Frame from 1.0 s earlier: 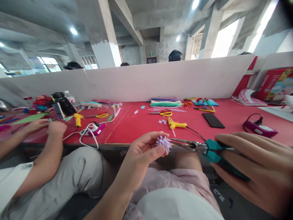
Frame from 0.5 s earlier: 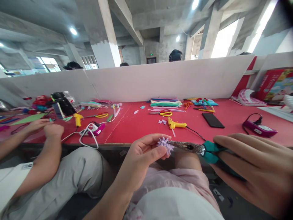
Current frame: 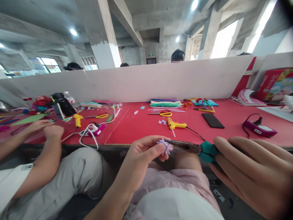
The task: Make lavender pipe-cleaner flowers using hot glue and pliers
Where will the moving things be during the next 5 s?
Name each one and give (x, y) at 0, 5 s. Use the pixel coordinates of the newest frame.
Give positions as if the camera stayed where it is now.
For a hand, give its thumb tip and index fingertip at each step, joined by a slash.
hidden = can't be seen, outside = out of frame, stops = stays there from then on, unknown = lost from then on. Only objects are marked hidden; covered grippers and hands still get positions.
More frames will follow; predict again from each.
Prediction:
left hand: (163, 145)/(166, 142) (166, 152)/(165, 146)

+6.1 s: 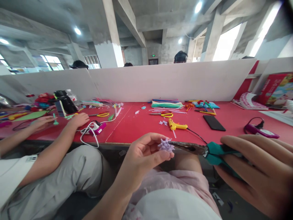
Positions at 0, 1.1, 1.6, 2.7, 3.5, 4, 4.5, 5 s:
left hand: (172, 153)/(166, 141) (172, 154)/(166, 142) (172, 155)/(166, 142) (165, 145)/(163, 135) (170, 146)/(167, 138) (170, 147)/(168, 138) (168, 147)/(167, 140) (168, 149)/(165, 138)
right hand: (220, 161)/(222, 165) (217, 161)/(217, 161) (218, 163)/(222, 165) (223, 160)/(223, 163) (218, 159)/(220, 161) (221, 160)/(221, 161) (219, 159)/(219, 160) (216, 164)/(216, 159)

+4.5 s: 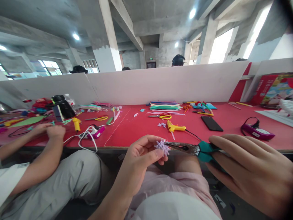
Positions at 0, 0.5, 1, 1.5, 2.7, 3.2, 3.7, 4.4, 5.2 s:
lavender pipe-cleaner flower: (162, 147) (162, 145) (163, 147) (165, 148) (156, 143) (156, 143) (158, 144) (155, 142) (157, 145)
teal-handled needle-nose pliers: (200, 150) (200, 151) (200, 151) (201, 153) (194, 156) (192, 155) (193, 152) (198, 151) (195, 151)
left hand: (164, 149)/(163, 143) (164, 151)/(161, 141) (166, 153)/(163, 142) (166, 151)/(162, 145) (164, 148)/(154, 139) (164, 149)/(154, 140) (159, 145)/(154, 142) (156, 145)/(151, 140) (159, 149)/(154, 143)
right hand: (213, 160)/(213, 161) (211, 165)/(211, 160) (213, 163)/(216, 166) (221, 166)/(213, 163) (202, 168)/(202, 170) (200, 166)/(199, 167) (202, 164)/(202, 162) (204, 161)/(206, 160) (201, 164)/(200, 163)

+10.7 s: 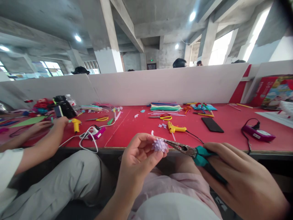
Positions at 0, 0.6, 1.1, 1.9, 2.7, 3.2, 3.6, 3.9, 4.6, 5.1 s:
left hand: (164, 151)/(155, 143) (162, 149)/(152, 142) (161, 148)/(151, 139) (158, 147)/(154, 141) (157, 146)/(152, 141) (158, 147)/(153, 142) (159, 147)/(155, 142) (160, 146)/(154, 143) (156, 147)/(153, 141) (157, 149)/(153, 141)

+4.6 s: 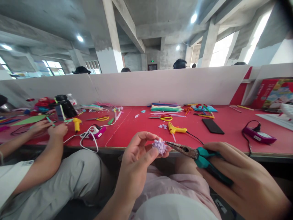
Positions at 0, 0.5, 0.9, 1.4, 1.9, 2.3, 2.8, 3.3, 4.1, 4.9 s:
lavender pipe-cleaner flower: (159, 146) (160, 146) (160, 147) (158, 147) (159, 150) (160, 150) (159, 145) (160, 147) (159, 147) (162, 111)
teal-handled needle-nose pliers: (198, 155) (197, 155) (198, 156) (201, 152) (195, 155) (196, 156) (198, 156) (197, 156) (196, 151) (175, 111)
left hand: (159, 147)/(156, 140) (159, 148)/(155, 141) (159, 147)/(156, 141) (154, 146)/(155, 140) (156, 149)/(156, 141) (158, 148)/(156, 142) (155, 147)/(154, 139) (158, 150)/(155, 141) (161, 148)/(154, 141) (162, 112)/(162, 109)
right hand: (204, 168)/(204, 168) (204, 168)/(204, 168) (209, 168)/(207, 166) (207, 167)/(207, 167) (200, 168)/(198, 167) (205, 168)/(206, 165) (204, 171)/(208, 176) (204, 171)/(206, 175) (205, 164)/(206, 162) (175, 114)/(177, 118)

